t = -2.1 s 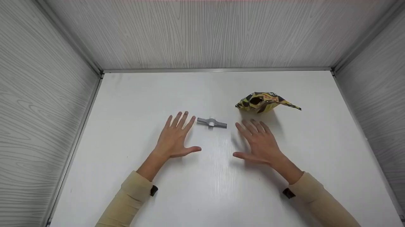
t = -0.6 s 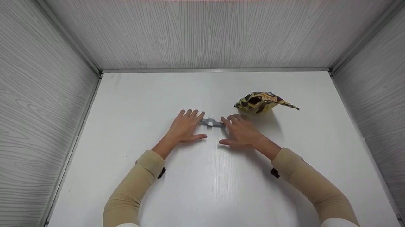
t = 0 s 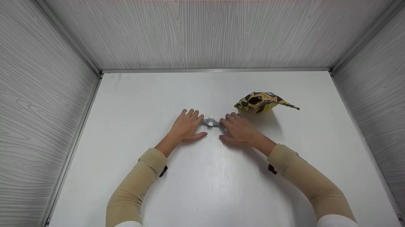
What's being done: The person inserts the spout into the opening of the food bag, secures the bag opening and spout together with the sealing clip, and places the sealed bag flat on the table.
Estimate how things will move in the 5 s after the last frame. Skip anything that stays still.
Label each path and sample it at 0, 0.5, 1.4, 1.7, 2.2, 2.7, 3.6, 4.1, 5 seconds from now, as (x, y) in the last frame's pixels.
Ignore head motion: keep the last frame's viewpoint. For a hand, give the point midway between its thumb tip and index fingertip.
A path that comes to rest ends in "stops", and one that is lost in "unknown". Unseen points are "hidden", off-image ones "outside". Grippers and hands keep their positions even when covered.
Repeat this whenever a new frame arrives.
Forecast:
gray plastic sealing clip: (211, 122) (212, 124) (211, 127) (211, 127) (211, 129) (210, 132) (211, 138) stops
white plastic spout: (210, 124) (210, 124) (210, 127) (210, 128) (209, 130) (209, 134) (211, 141) (211, 142) (209, 139)
left hand: (202, 121) (202, 123) (202, 128) (202, 129) (202, 127) (204, 126) (206, 129) (206, 130) (207, 132)

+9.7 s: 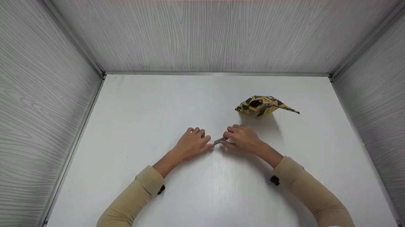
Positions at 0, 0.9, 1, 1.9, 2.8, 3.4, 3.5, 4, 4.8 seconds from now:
right hand: (221, 138) (221, 137) (221, 137) (221, 142) (223, 145) (225, 146) (225, 146) (225, 146) (232, 142)

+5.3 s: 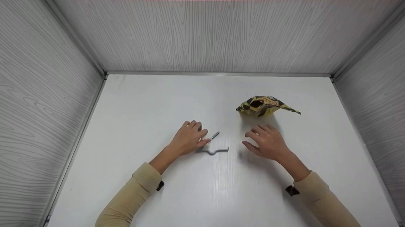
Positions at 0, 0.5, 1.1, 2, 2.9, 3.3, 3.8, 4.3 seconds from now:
right hand: (242, 136) (251, 130) (261, 122) (266, 108) (266, 102) stops

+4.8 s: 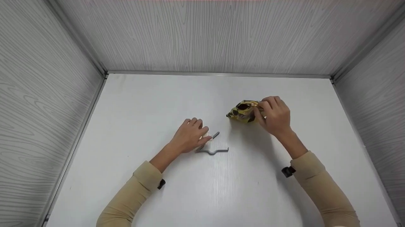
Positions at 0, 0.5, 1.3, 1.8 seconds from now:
white plastic spout: (209, 134) (205, 128) (211, 120) (210, 115)
yellow and black food bag: (249, 112) (241, 114) (235, 115) (232, 115)
left hand: (205, 131) (201, 126) (207, 117) (206, 111)
right hand: (255, 103) (247, 103) (240, 105) (237, 105)

